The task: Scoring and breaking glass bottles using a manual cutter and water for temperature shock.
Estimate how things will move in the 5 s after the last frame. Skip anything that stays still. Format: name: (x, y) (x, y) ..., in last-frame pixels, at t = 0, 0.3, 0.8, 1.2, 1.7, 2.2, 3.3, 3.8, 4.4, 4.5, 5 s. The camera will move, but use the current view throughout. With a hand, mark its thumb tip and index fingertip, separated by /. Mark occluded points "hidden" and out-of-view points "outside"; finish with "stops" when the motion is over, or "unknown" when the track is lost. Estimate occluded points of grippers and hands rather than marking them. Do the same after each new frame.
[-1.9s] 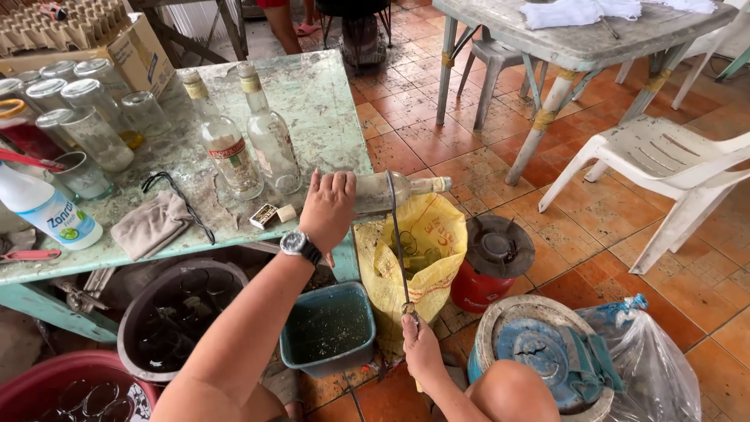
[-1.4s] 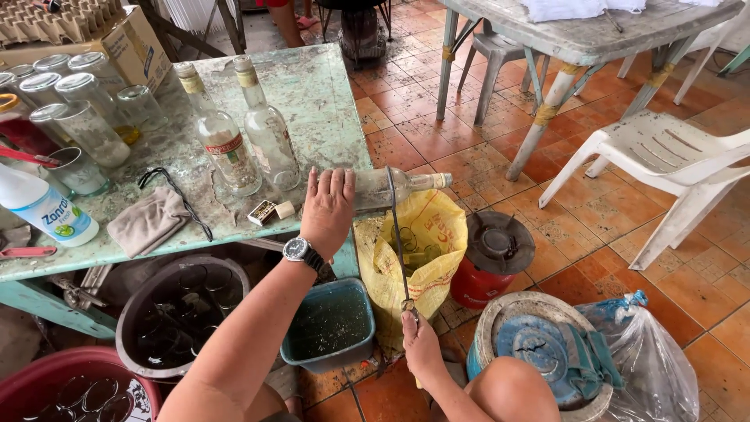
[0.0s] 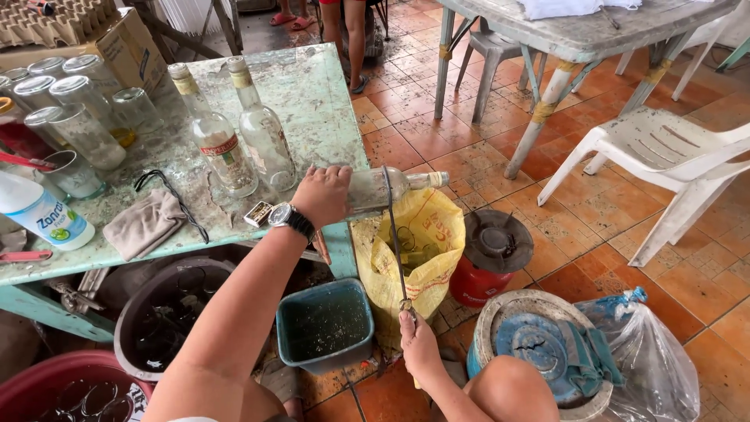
clear glass bottle: (369, 189) (372, 187) (370, 190) (370, 191) (369, 188) (369, 191) (371, 186) (375, 186) (340, 256) (323, 281) (331, 319)
metal loop rod with wooden handle: (400, 264) (400, 263) (401, 265) (401, 265) (401, 263) (402, 266) (432, 261) (446, 255) (469, 238) (469, 238) (465, 242)
left hand: (351, 204)/(349, 170) (342, 202)/(349, 168) (342, 204)/(351, 169) (350, 206)/(349, 174) (352, 207)/(349, 173) (351, 205)/(350, 171) (348, 204)/(341, 165) (358, 194)/(340, 161) (323, 273)/(304, 225) (309, 301)/(294, 251) (325, 323)/(327, 296)
right hand: (404, 310)/(401, 331) (403, 310)/(401, 330) (404, 309)/(403, 333) (405, 311)/(404, 334) (405, 311)/(402, 331) (406, 312)/(404, 334) (428, 304)/(417, 329) (439, 301)/(426, 324) (457, 303)/(437, 319) stops

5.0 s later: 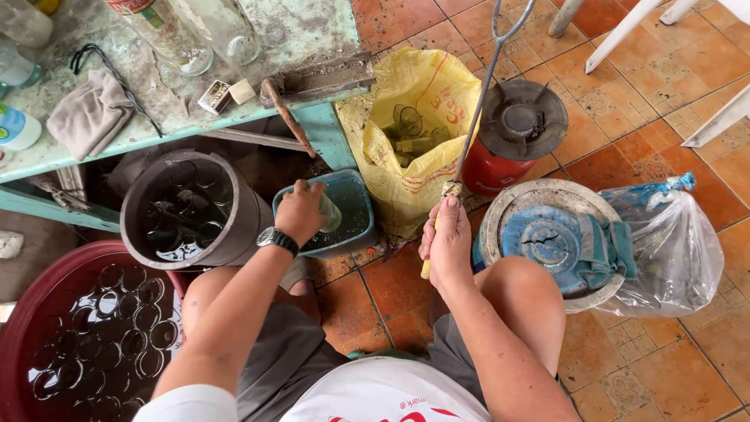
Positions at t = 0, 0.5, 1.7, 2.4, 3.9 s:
clear glass bottle: (327, 213) (334, 211) (255, 186) (255, 189) (263, 189)
metal loop rod with wooden handle: (473, 124) (468, 120) (577, 140) (535, 189) (526, 185)
left hand: (320, 218)/(320, 189) (327, 217)/(322, 191) (229, 203)/(215, 178) (233, 206)/(217, 181) (240, 205)/(224, 179)
right hand: (454, 199)/(432, 215) (453, 197)/(431, 215) (575, 220)/(575, 225) (534, 228)/(546, 229) (518, 231)/(533, 237)

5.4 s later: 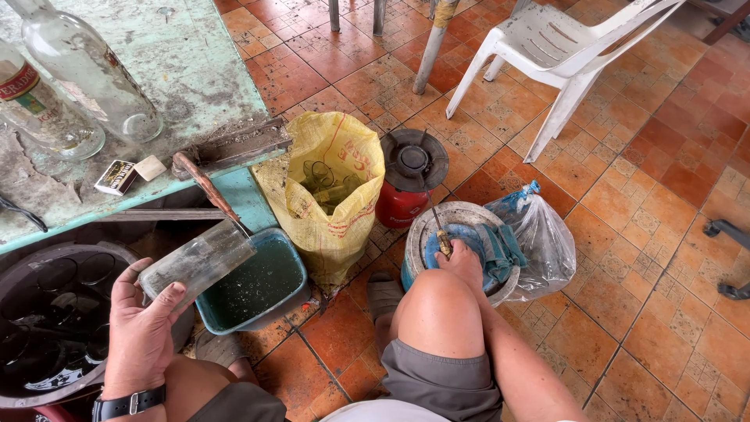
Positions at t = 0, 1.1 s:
metal loop rod with wooden handle: (435, 213) (440, 235)
right hand: (437, 253)/(453, 242) (453, 222)/(459, 215)

